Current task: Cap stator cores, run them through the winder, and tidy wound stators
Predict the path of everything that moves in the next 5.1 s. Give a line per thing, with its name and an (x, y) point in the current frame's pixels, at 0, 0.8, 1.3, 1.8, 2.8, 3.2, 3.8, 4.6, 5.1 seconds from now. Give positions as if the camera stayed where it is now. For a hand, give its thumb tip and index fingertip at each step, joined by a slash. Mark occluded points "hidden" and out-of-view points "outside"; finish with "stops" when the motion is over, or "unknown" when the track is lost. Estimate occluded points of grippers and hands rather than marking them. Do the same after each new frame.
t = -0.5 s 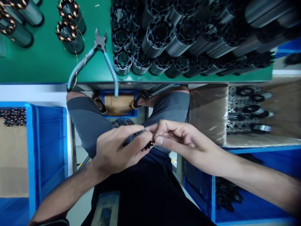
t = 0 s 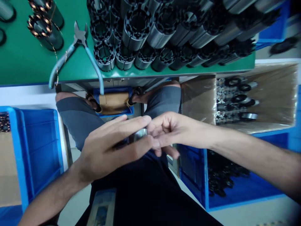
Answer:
copper-wound stator: (139, 136) (139, 140) (131, 135) outside (32, 51) stops
copper-wound stator: hidden hidden hidden outside (109, 133) (128, 116) (124, 123) (139, 124) (125, 135)
left hand: (141, 141)/(148, 142) (138, 141)/(143, 134) (134, 138)/(140, 137) (11, 62)/(7, 64) (119, 144)/(103, 120) (95, 140)/(110, 145) (115, 124)/(115, 129) (116, 120)/(114, 122) (135, 139)/(133, 120)
right hand: (147, 148)/(150, 149) (150, 142)/(167, 146) (143, 150)/(158, 148) (139, 136)/(135, 136) (104, 140)/(101, 108) (124, 118)/(119, 104) (120, 135)/(119, 106) (137, 129)/(135, 102) (126, 130)/(131, 123)

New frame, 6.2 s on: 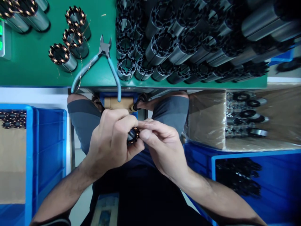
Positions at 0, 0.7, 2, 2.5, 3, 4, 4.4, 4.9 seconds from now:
copper-wound stator: (133, 134) (141, 133) (155, 147) (145, 143) (137, 141) (9, 124) (42, 54) (42, 34)
copper-wound stator: (34, 14) (34, 14) hidden hidden hidden (18, 18) hidden (95, 131)
left hand: (148, 136)/(135, 130) (137, 134)/(137, 130) (144, 156)/(164, 160) (142, 148)/(155, 151) (136, 148)/(144, 147) (10, 127)/(5, 124) (33, 54)/(35, 55) (108, 137)/(85, 119)
right hand: (135, 135)/(136, 128) (149, 144)/(155, 146) (160, 169)/(163, 165) (170, 160)/(172, 153) (167, 161)/(176, 151) (24, 14)/(29, 21) unknown

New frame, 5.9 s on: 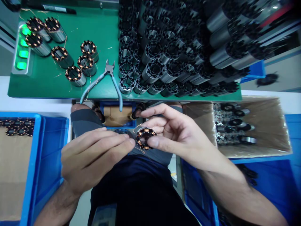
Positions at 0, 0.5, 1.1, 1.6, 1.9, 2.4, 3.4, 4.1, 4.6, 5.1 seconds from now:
copper-wound stator: (144, 137) (141, 135) (141, 144) (141, 149) (137, 151) (134, 140) (135, 142) (141, 152) (142, 153) (138, 152)
left hand: (122, 145)/(133, 143) (132, 137)/(130, 134) (137, 140)/(138, 143) (147, 163)/(142, 136) (144, 152)/(143, 139) (143, 140)/(137, 128) (145, 139)/(139, 131) (144, 151)/(138, 142) (142, 152)/(150, 150) (139, 151)/(147, 145)
right hand: (142, 150)/(144, 117) (138, 145)/(143, 118) (138, 150)/(135, 125) (137, 154)/(135, 122) (140, 142)/(145, 142) (142, 146)/(142, 144) (139, 138)/(140, 136) (146, 145)/(153, 152) (157, 151)/(156, 154) (160, 143)/(173, 144)

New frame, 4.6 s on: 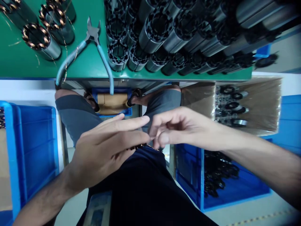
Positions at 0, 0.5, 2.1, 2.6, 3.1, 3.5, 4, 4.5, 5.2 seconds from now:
copper-wound stator: (136, 143) (133, 142) (129, 146) (11, 51) (13, 43) stops
copper-wound stator: outside outside outside outside hidden (130, 127) (156, 105) (142, 119) (147, 126)
left hand: (137, 143)/(146, 140) (133, 141)/(143, 134) (126, 152)/(121, 150) outside unknown
right hand: (155, 142)/(153, 144) (160, 132)/(174, 132) unknown

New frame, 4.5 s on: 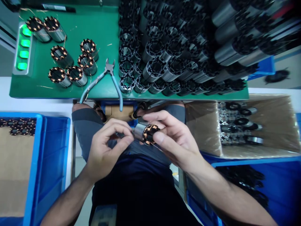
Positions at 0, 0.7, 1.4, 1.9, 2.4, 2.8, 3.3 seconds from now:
copper-wound stator: (147, 133) (151, 139) (134, 143) (132, 141) (137, 143) (142, 142) (145, 154)
left hand: (130, 133)/(130, 138) (127, 134)/(125, 134) (146, 144)/(139, 133) (147, 141)/(140, 130) (141, 141)/(142, 136) (136, 128)/(145, 143) (150, 163)/(156, 149)
right hand: (150, 136)/(143, 119) (151, 141)/(148, 118) (163, 128)/(161, 130) (148, 137)/(149, 135) (141, 138)/(141, 138) (150, 148)/(153, 149) (165, 167)/(165, 158)

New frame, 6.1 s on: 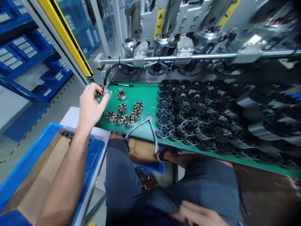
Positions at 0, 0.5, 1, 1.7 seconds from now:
copper-wound stator: (101, 92) (183, 184) (205, 180) (188, 190)
left hand: (111, 99)/(107, 96) (176, 197)/(179, 180) (155, 172)/(158, 174) (175, 182)/(175, 180)

